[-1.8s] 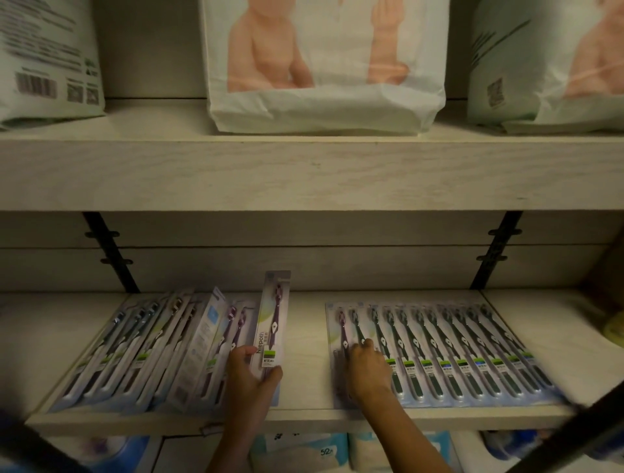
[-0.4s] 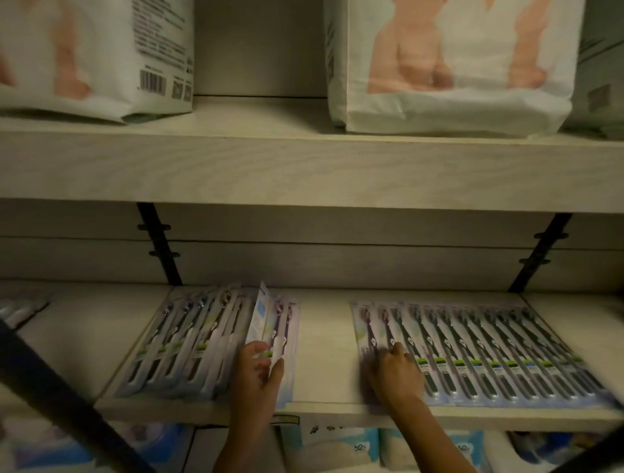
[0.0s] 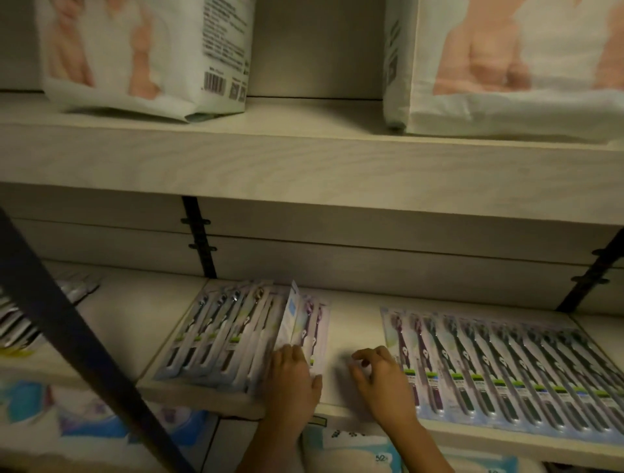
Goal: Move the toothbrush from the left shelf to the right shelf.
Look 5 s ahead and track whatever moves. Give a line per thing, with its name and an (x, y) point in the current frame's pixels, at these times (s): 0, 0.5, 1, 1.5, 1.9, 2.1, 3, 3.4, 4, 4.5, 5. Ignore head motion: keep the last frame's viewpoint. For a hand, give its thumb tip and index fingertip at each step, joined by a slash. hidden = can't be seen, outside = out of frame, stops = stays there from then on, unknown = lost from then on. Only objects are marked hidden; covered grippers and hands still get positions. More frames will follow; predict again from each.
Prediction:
purple toothbrush pack: (316, 336) (319, 334) (371, 367) (368, 368) (378, 375) (379, 360) (385, 352) (394, 351) stops
purple toothbrush pack: (304, 331) (304, 331) (320, 340) (329, 342) (312, 326) (308, 324) (311, 333) (354, 343) (363, 348) (365, 346) (365, 340)
left hand: (320, 362)/(300, 335) (313, 363)/(292, 342) (320, 372)/(308, 349) (322, 370)/(306, 338) (316, 370)/(297, 338) (317, 370)/(297, 342) (324, 380)/(301, 354) (356, 385)/(332, 345) (311, 395)/(297, 363) (312, 391)/(302, 363) (326, 369)/(303, 348)
right hand: (349, 359)/(349, 352) (329, 357)/(330, 353) (372, 370)/(374, 367) (367, 370)/(368, 366) (367, 380)/(375, 375) (373, 365)/(380, 356) (392, 368)/(397, 348) (338, 371)/(342, 359) (358, 351)/(361, 363) (374, 368)/(377, 367) (356, 363)/(362, 390)

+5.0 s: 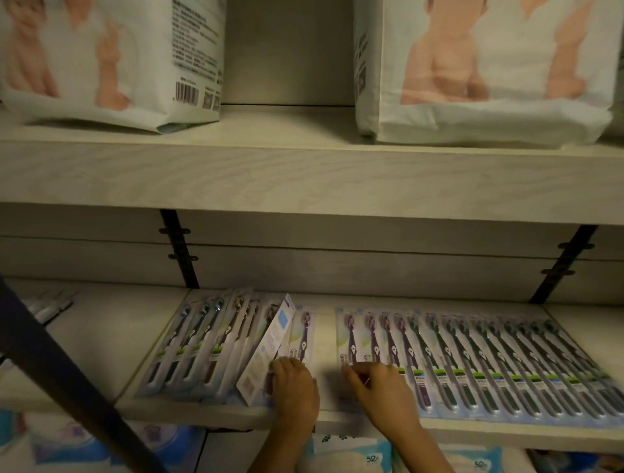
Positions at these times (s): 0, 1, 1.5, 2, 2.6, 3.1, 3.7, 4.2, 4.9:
purple toothbrush pack: (303, 345) (372, 347) (375, 361) (357, 369) (330, 351) (336, 344) (334, 349) stops
purple toothbrush pack: (266, 349) (266, 349) (266, 346) (262, 343) (250, 330) (257, 328) (294, 341) (314, 349) (319, 349)
left hand: (313, 374)/(289, 354) (362, 379)/(350, 363) (268, 392)/(260, 380) (256, 376)/(254, 374) (240, 374)/(238, 365) (245, 370)/(246, 357) (285, 399)/(272, 366) (262, 395)/(245, 374) (262, 391)/(251, 373)
right hand: (342, 366)/(349, 393) (362, 370)/(362, 381) (371, 377)/(367, 374) (351, 384)/(350, 377) (330, 356)/(331, 365) (343, 360)/(347, 347) (271, 364)/(281, 356) (310, 357)/(313, 370) (326, 372)/(331, 369)

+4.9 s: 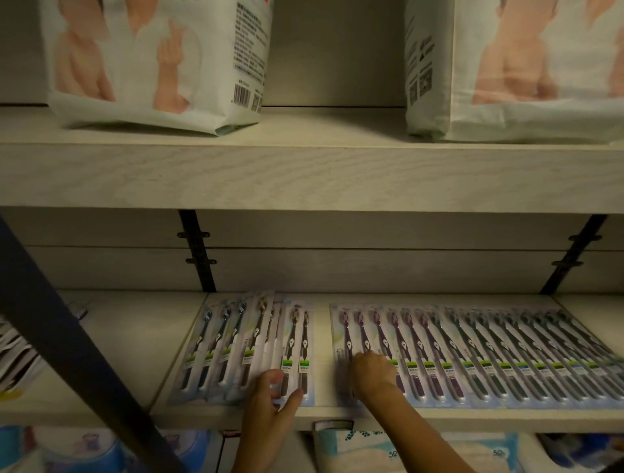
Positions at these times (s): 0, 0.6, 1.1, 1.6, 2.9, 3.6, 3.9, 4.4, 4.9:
brown toothbrush pack: (304, 349) (304, 349) (314, 341) (330, 329) (337, 353) (325, 343) (326, 339) (320, 335) (320, 335)
brown toothbrush pack: (290, 348) (290, 348) (290, 348) (290, 348) (289, 343) (215, 345) (221, 340) (231, 341) (282, 339)
left hand: (302, 391)/(289, 374) (314, 371)/(297, 340) (311, 368)/(297, 352) (329, 376)/(317, 368) (296, 371)/(269, 335) (268, 370)/(256, 351) (274, 366)/(258, 346) (277, 361)/(268, 351) (262, 362)/(269, 355)
right hand: (357, 369)/(361, 366) (337, 367)/(333, 359) (332, 372)/(328, 370) (319, 354)/(327, 367) (335, 368)/(332, 368) (326, 354)/(328, 357) (325, 368)/(330, 344) (305, 352)/(316, 343) (303, 351)/(312, 347)

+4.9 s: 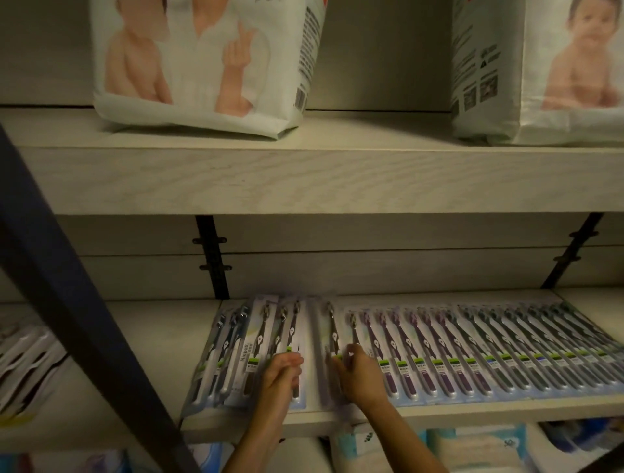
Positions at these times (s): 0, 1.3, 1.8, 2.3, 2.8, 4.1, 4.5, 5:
brown toothbrush pack: (293, 334) (286, 331) (312, 340) (333, 324) (358, 353) (316, 340) (321, 342) (318, 333)
brown toothbrush pack: (258, 344) (258, 344) (258, 344) (258, 344) (258, 344) (230, 312) (231, 315) (255, 329)
left hand: (296, 367)/(305, 360) (298, 367)/(280, 336) (305, 361)/(293, 347) (336, 363)/(328, 355) (307, 370)/(283, 343) (257, 348)/(238, 326) (260, 349)/(242, 331) (281, 368)/(262, 343)
right hand: (334, 355)/(341, 350) (327, 369)/(326, 356) (328, 372)/(322, 361) (329, 357)/(329, 349) (344, 359)/(347, 353) (312, 349)/(319, 340) (323, 364)/(329, 348) (301, 344)/(304, 335)

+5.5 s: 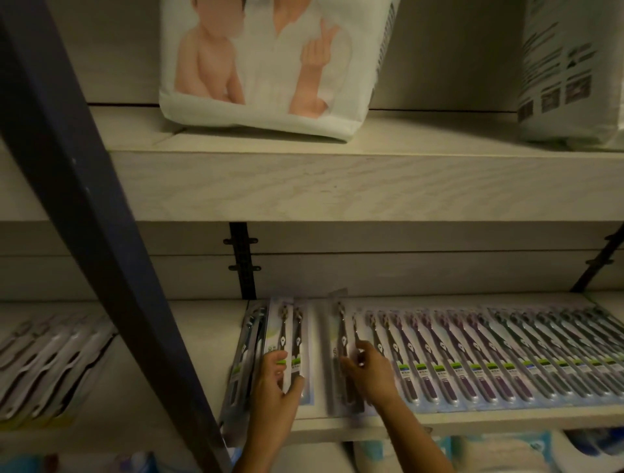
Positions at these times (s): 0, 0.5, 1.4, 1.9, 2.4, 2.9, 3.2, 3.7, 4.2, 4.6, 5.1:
brown toothbrush pack: (283, 336) (282, 344) (300, 340) (343, 340) (352, 359) (369, 362) (367, 366) (357, 374) (355, 401) (312, 356) (318, 355)
blue toothbrush pack: (298, 343) (298, 343) (298, 343) (298, 343) (298, 343) (310, 345) (307, 344) (284, 363) (264, 365) (259, 363) (254, 363)
left hand: (302, 379)/(293, 351) (290, 382)/(285, 358) (296, 379)/(286, 357) (341, 384)/(332, 350) (320, 370)/(305, 349) (315, 376)/(290, 358) (314, 376)/(279, 351) (293, 412)/(263, 395) (275, 416)/(253, 383) (274, 409)/(253, 377) (272, 408)/(248, 373)
right hand: (343, 357)/(347, 349) (344, 368)/(344, 346) (334, 381)/(334, 370) (331, 366)/(326, 364) (350, 367)/(347, 361) (366, 373)/(361, 366) (366, 377)/(361, 370) (363, 379)/(362, 366) (368, 404)/(365, 392) (321, 352)/(328, 342) (323, 370)/(334, 347)

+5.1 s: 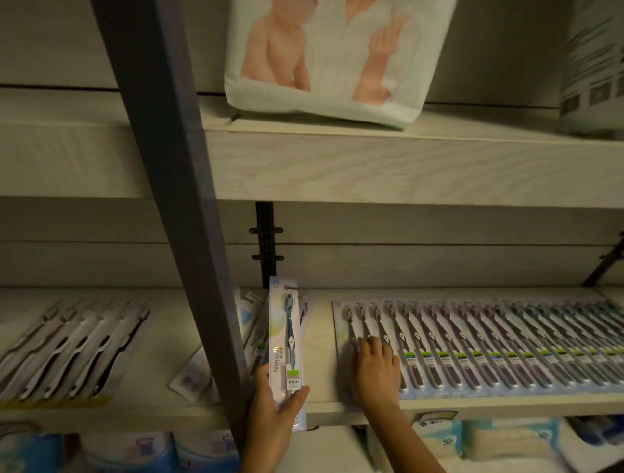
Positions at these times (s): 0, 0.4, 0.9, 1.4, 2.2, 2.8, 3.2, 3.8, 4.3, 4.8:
blue toothbrush pack: (289, 346) (288, 348) (313, 342) (311, 340) (311, 340) (311, 340) (311, 340) hidden hidden hidden
brown toothbrush pack: (275, 334) (275, 334) (275, 334) (275, 334) (263, 318) (258, 318) (264, 319) (314, 300) (325, 356) (304, 368)
left hand: (307, 389)/(281, 356) (307, 392)/(280, 362) (325, 368)/(294, 333) (313, 362)/(288, 337) (274, 337)/(250, 323) (268, 338)/(238, 334) (264, 336)/(241, 330) (316, 332)/(312, 322) (302, 394)/(304, 383) (219, 378)/(191, 362)
right hand: (350, 355)/(359, 334) (356, 366)/(360, 338) (359, 366)/(362, 355) (353, 381)/(355, 361) (345, 393)/(344, 367) (340, 381)/(342, 364) (343, 385)/(342, 364) (332, 336)/(327, 327) (324, 356)/(324, 368) (310, 366)/(308, 373)

